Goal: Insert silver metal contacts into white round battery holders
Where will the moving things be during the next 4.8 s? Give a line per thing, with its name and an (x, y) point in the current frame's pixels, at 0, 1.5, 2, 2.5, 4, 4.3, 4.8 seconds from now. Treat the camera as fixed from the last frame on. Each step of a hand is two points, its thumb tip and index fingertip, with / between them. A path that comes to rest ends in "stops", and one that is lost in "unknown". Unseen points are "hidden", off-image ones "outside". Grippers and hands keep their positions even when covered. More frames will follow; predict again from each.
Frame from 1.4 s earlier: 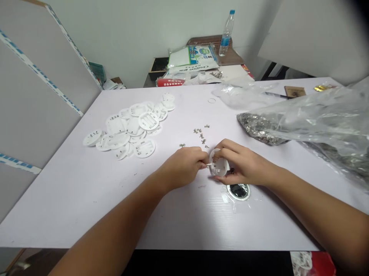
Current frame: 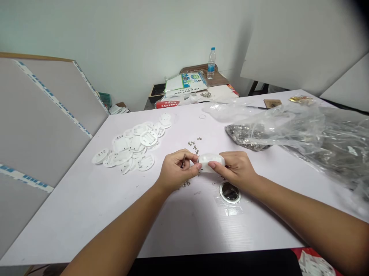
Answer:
white round battery holder: (145, 162) (145, 162) hidden hidden (210, 145) (209, 149) (206, 149)
left hand: (201, 166)/(197, 163) (174, 142)/(179, 141) (164, 142)/(165, 140) (154, 162)/(148, 156) (185, 141)/(189, 141) (182, 143)/(187, 144) (193, 149)/(193, 149)

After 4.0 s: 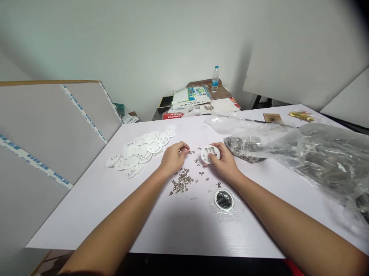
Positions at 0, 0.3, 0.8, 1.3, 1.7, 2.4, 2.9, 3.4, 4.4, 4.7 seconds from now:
white round battery holder: (210, 155) (207, 158) (205, 158) (200, 159) (198, 160) (197, 164) (199, 161) (198, 162) (206, 180) (208, 187)
small black screwdriver: hidden hidden hidden hidden hidden hidden hidden hidden (192, 172) (195, 179)
left hand: (186, 150)/(190, 150) (183, 152)/(187, 153) (191, 158)/(192, 158) (191, 158)/(190, 159) (190, 157)/(188, 158) (191, 159)/(187, 159) (190, 158)/(188, 158) (191, 157)/(188, 159) (183, 174)/(191, 173) (181, 179)/(195, 178)
right hand: (209, 153)/(210, 147) (206, 155)/(212, 152) (205, 156)/(206, 148) (203, 157)/(201, 153) (201, 160)/(198, 154) (200, 162)/(197, 158) (203, 159)/(199, 154) (197, 174)/(195, 152) (201, 195)/(196, 167) (202, 199)/(197, 172)

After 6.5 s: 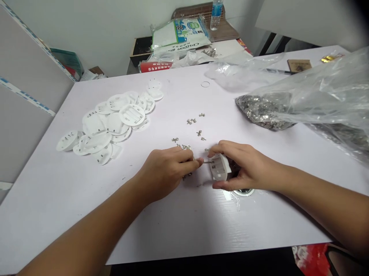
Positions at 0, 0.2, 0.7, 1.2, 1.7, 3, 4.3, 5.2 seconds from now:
white round battery holder: (220, 168) (220, 168) (220, 168) (220, 167) (220, 168) (220, 168) (213, 155) (211, 156)
small black screwdriver: (204, 162) (205, 162) (205, 163) (207, 167) (206, 168) (207, 168) (185, 165) (182, 158)
left hand: (188, 163)/(199, 164) (190, 164)/(200, 164) (191, 165)/(200, 163) (192, 168)/(202, 168) (192, 169)/(201, 169) (193, 169)/(201, 169) (203, 170)/(201, 162) (204, 169)/(194, 163)
right hand: (216, 188)/(209, 159) (216, 189)/(209, 160) (217, 188)/(211, 160) (219, 189)/(213, 162) (218, 189)/(213, 161) (218, 191)/(213, 162) (229, 141)/(205, 165) (220, 153)/(211, 162)

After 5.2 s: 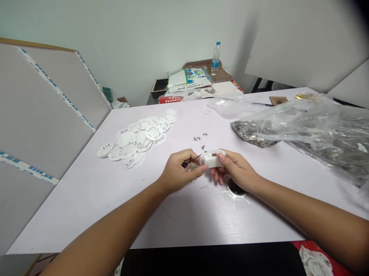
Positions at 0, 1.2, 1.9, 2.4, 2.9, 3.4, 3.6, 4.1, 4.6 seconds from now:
white round battery holder: (212, 159) (218, 151) (209, 163) (210, 164) (210, 164) (211, 166) stops
small black screwdriver: (191, 160) (188, 154) (192, 157) (195, 161) (195, 163) stops
left hand: (207, 168)/(200, 165) (197, 156)/(195, 158) (203, 159)/(197, 164) (201, 162)/(199, 166) (202, 165)/(198, 168) (204, 163)/(199, 168) (203, 165)/(200, 168) (202, 166)/(199, 170) (201, 168)/(200, 170)
right hand: (217, 156)/(212, 165) (220, 158)/(218, 145) (215, 169)/(210, 157) (215, 169)/(209, 157) (214, 170)/(211, 159) (214, 171)/(212, 161) (214, 171)/(212, 161) (214, 173)/(212, 162) (213, 173)/(210, 164)

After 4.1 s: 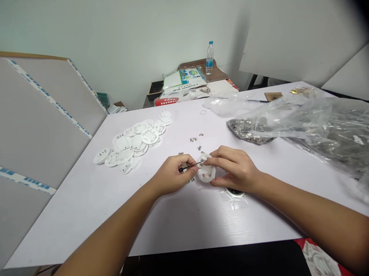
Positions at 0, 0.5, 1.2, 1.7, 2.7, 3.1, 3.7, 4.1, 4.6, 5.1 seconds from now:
white round battery holder: (206, 169) (205, 170) (207, 173) (211, 179) (215, 170) (214, 173) stops
small black screwdriver: (191, 166) (191, 166) (188, 161) (185, 162) (188, 158) (202, 175) (203, 177) (203, 177) (205, 178) (201, 172)
left hand: (197, 168)/(195, 172) (197, 170)/(196, 172) (201, 176)/(195, 171) (200, 182)/(189, 182) (194, 165)/(196, 165) (191, 174)/(201, 175) (191, 174)/(201, 177) (184, 175)/(200, 178) (183, 178)/(198, 180) (182, 171)/(199, 172)
right hand: (210, 174)/(207, 164) (209, 174)/(206, 165) (209, 180)/(208, 170) (210, 187)/(213, 174) (218, 177)/(213, 164) (219, 180)/(209, 171) (219, 179)/(211, 172) (218, 181)/(212, 174) (218, 182)/(217, 177) (220, 181)/(218, 176)

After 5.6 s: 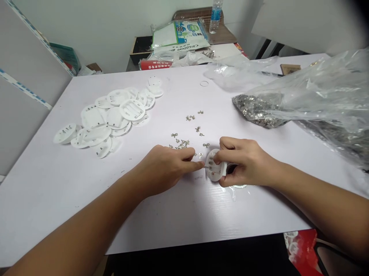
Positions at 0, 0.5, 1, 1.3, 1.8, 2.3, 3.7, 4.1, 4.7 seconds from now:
white round battery holder: (216, 165) (215, 166) (211, 146) (207, 147) (209, 155) (213, 166) (210, 164) stops
small black screwdriver: (205, 167) (206, 168) (188, 146) (180, 144) (183, 146) (189, 150) (184, 149) stops
left hand: (178, 163)/(201, 164) (177, 166)/(198, 167) (199, 159)/(198, 146) (199, 158)/(190, 152) (199, 159)/(192, 156) (206, 166)/(197, 162) (201, 165)/(193, 162) (199, 165)/(193, 161) (198, 163)/(192, 161)
right hand: (221, 173)/(218, 167) (219, 174)/(218, 169) (217, 150)/(218, 147) (216, 146)/(213, 160) (210, 156)/(208, 147) (210, 165)/(205, 152) (209, 167)/(198, 145) stops

